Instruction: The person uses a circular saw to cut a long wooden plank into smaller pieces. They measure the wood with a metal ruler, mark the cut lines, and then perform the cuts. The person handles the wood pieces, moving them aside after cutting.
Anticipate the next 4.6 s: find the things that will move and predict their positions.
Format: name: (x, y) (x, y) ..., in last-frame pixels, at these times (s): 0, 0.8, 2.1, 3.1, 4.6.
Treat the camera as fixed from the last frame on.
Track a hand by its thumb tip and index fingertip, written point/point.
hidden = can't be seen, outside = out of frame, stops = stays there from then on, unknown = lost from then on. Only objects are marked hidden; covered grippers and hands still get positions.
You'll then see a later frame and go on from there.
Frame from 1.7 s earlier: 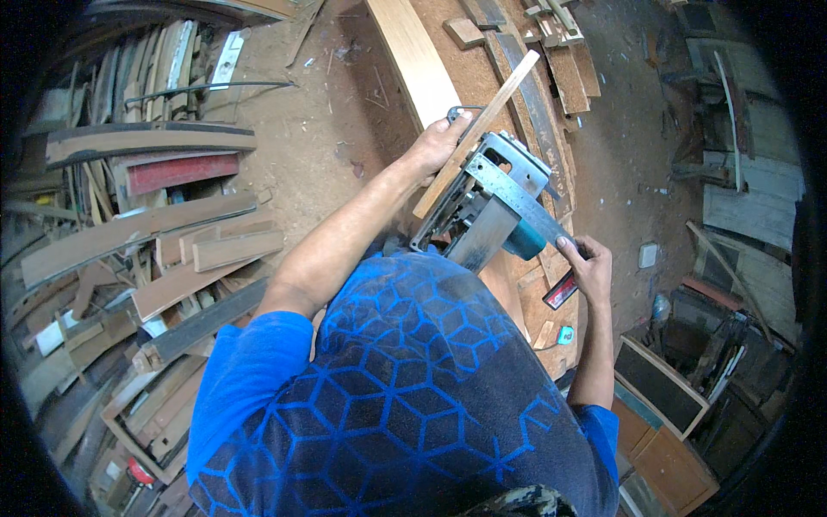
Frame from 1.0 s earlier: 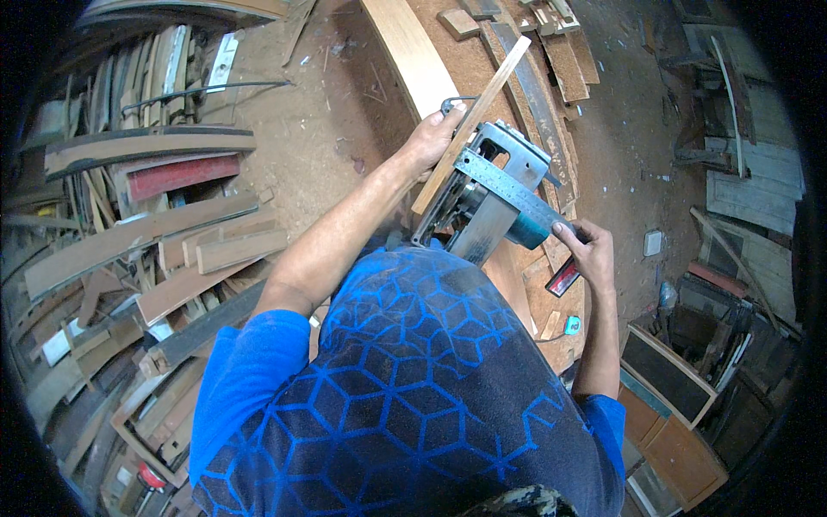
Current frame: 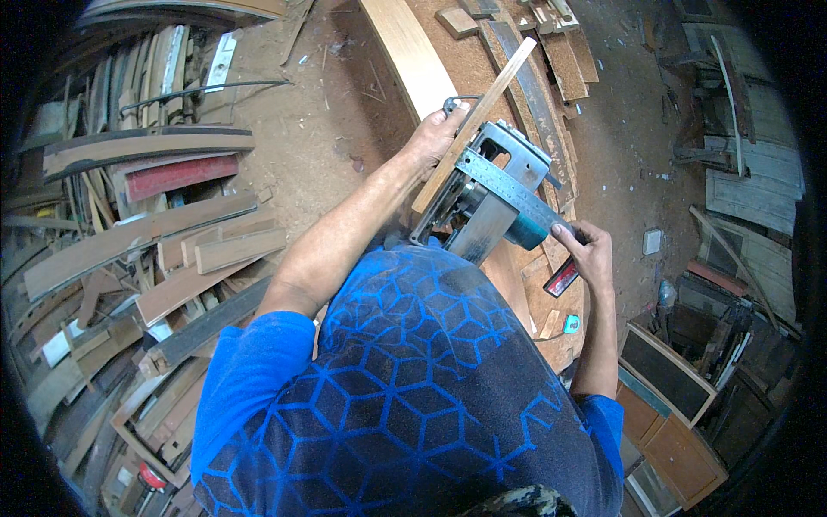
metal try square ruler with black and red handle: (532, 208) (532, 210) hidden hidden (574, 176)
left hand: (466, 104)/(473, 123) (469, 106)/(483, 122) (446, 106)/(466, 130) (439, 105)/(455, 126) (463, 109)/(476, 135)
right hand: (558, 229)/(564, 232) (557, 233)/(563, 234) (531, 157)/(511, 144) (530, 153)/(511, 145) (597, 213)/(597, 212)

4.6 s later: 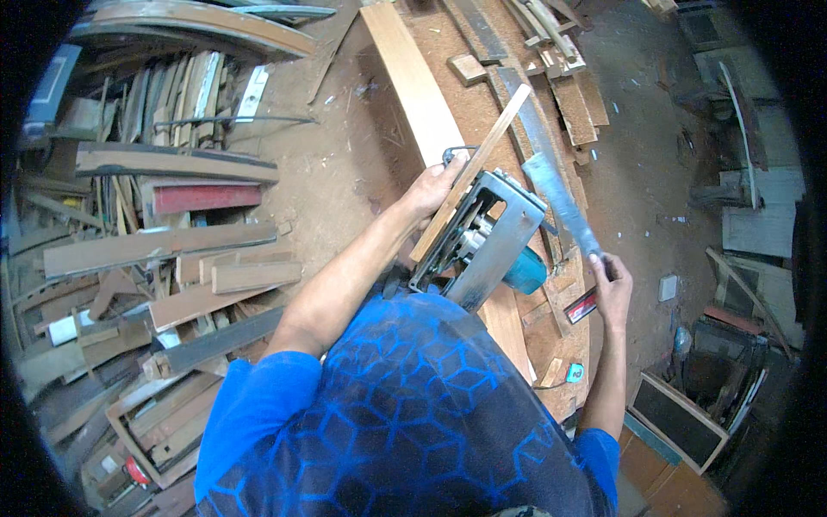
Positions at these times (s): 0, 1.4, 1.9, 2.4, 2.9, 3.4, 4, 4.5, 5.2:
metal try square ruler with black and red handle: (574, 222) (533, 253) (526, 252) (524, 251) (544, 242) (629, 205) (636, 212) (532, 243) (525, 246)
right hand: (595, 259)/(597, 258) (555, 275)/(562, 269) (551, 274)/(559, 269) (551, 271)/(558, 267) (569, 258)/(572, 257) (615, 229)/(608, 229) (620, 235)/(612, 237) (561, 264)/(567, 263) (552, 265)/(558, 264)

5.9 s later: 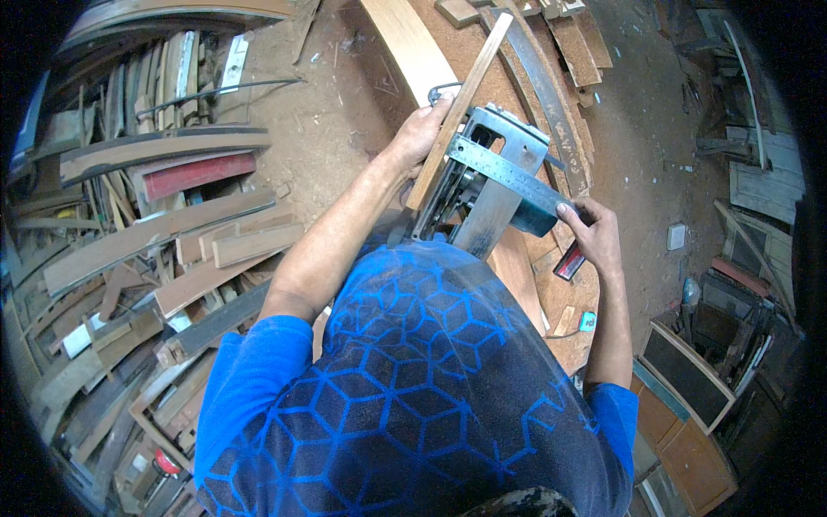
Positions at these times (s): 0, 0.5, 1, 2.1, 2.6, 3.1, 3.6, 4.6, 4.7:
teal circular saw with wooden guide fence: (491, 184) (491, 183) (490, 182) (489, 181) (489, 181) (492, 187) (487, 185) (476, 177) (476, 178)
metal try square ruler with black and red handle: (532, 189) (532, 189) (531, 189) (530, 189) (600, 148) (655, 150) (648, 143) hidden hidden
left hand: (447, 97)/(466, 123) (447, 96)/(466, 123) (449, 94)/(465, 120) (446, 93)/(462, 119) (444, 97)/(465, 117) (445, 96)/(465, 120) (437, 99)/(457, 122) (423, 102)/(441, 122) (423, 103)/(441, 123)

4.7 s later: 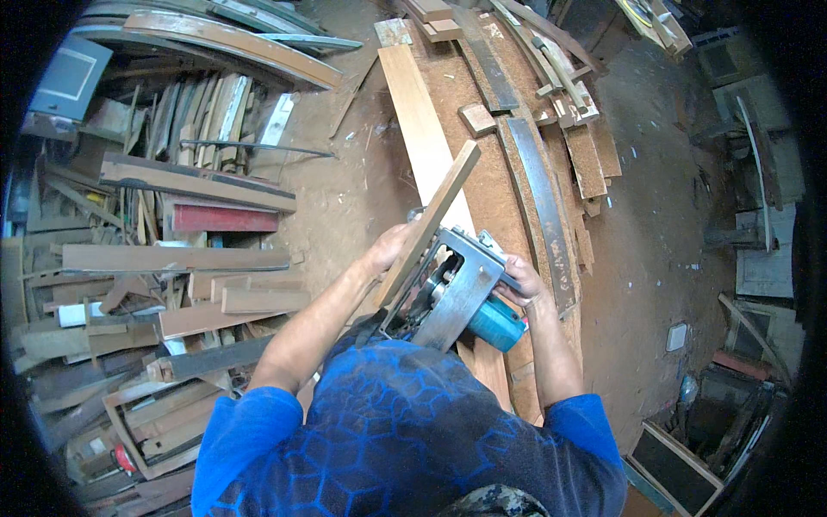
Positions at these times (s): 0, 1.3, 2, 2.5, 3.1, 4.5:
teal circular saw with wooden guide fence: (459, 293) (460, 291) (459, 291) (457, 289) (457, 289) (508, 422)
metal try square ruler with black and red handle: hidden (523, 317) (525, 324) (538, 298) (538, 298) hidden
left hand: (422, 219)/(436, 238) (426, 212)/(443, 232) (439, 200)/(436, 207) (447, 206)/(433, 196) (452, 210)/(434, 191) (458, 435)/(497, 415)
right hand: (503, 263)/(487, 263) (508, 264)/(490, 257) (505, 262)/(485, 256) (490, 268)/(478, 251) (493, 256)/(470, 251) (512, 482)/(530, 442)

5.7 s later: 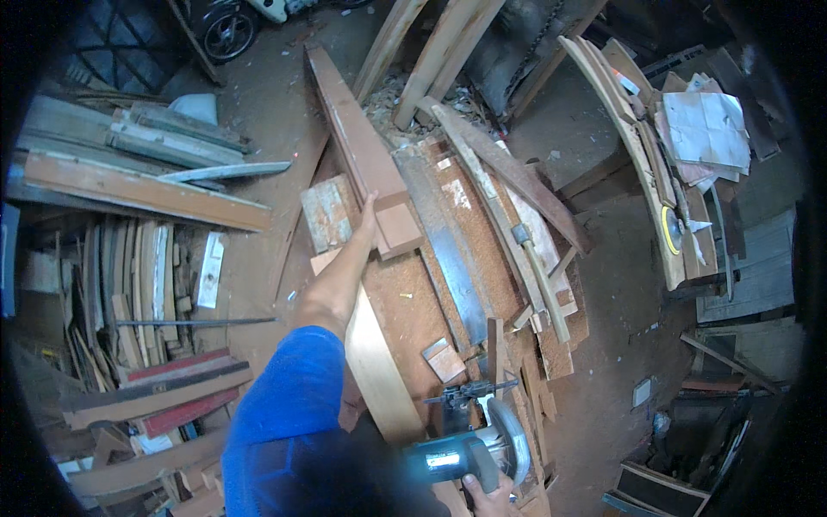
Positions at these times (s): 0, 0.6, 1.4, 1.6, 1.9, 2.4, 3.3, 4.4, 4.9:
teal circular saw with wooden guide fence: (476, 447) (502, 426) (479, 476) (480, 481) (488, 488) outside outside outside outside
long pale wooden plank: (375, 368) (375, 368) (385, 342) (386, 336) (390, 331) (406, 378) stops
thick brown wooden beam with notched end: (364, 153) (395, 129) (404, 136) stops
small square wooden block: (443, 361) (443, 361) (443, 361) (443, 361) (443, 361) (443, 361) (443, 361) (472, 314) (473, 317)
left hand: (375, 193)/(393, 201) (430, 172)/(424, 180) (358, 339)/(361, 360) (355, 331)/(360, 346) (362, 319)/(339, 316) unknown
right hand: (468, 481)/(478, 463) (501, 455)/(503, 450) (485, 501)/(483, 499) (485, 507)/(486, 499) (498, 512)/(497, 504) outside outside outside outside

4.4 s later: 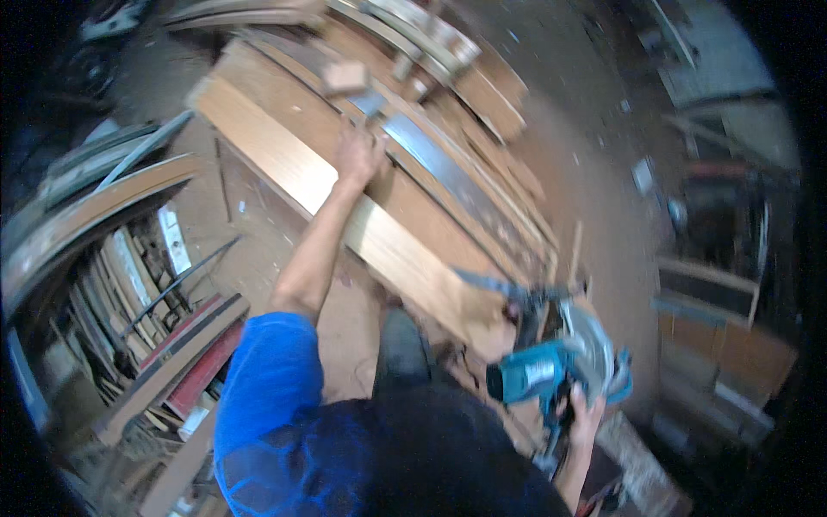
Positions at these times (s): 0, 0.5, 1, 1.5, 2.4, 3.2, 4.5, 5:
teal circular saw with wooden guide fence: (558, 362) (589, 420) (606, 439) (595, 439) (559, 407) (550, 394) (521, 372) (509, 360)
metal try square ruler with black and red handle: (495, 286) (496, 272) (543, 303) (565, 326) stops
long pale wooden plank: (362, 222) (362, 222) (362, 222) (485, 323) (471, 313) stops
left hand: (388, 137)/(363, 116) (490, 272)/(492, 263) (567, 330)/(572, 323) (518, 379)/(544, 346) (538, 389)/(517, 387) (526, 370)/(511, 365) (488, 345)/(480, 347) (472, 345)/(465, 346)
right hand: (576, 386)/(573, 383) (594, 446)/(594, 434) (608, 461)/(609, 449) (598, 456)/(600, 444) (562, 432)/(563, 418) (551, 423)/(558, 407) (526, 416)/(532, 396) (515, 406)/(513, 396)

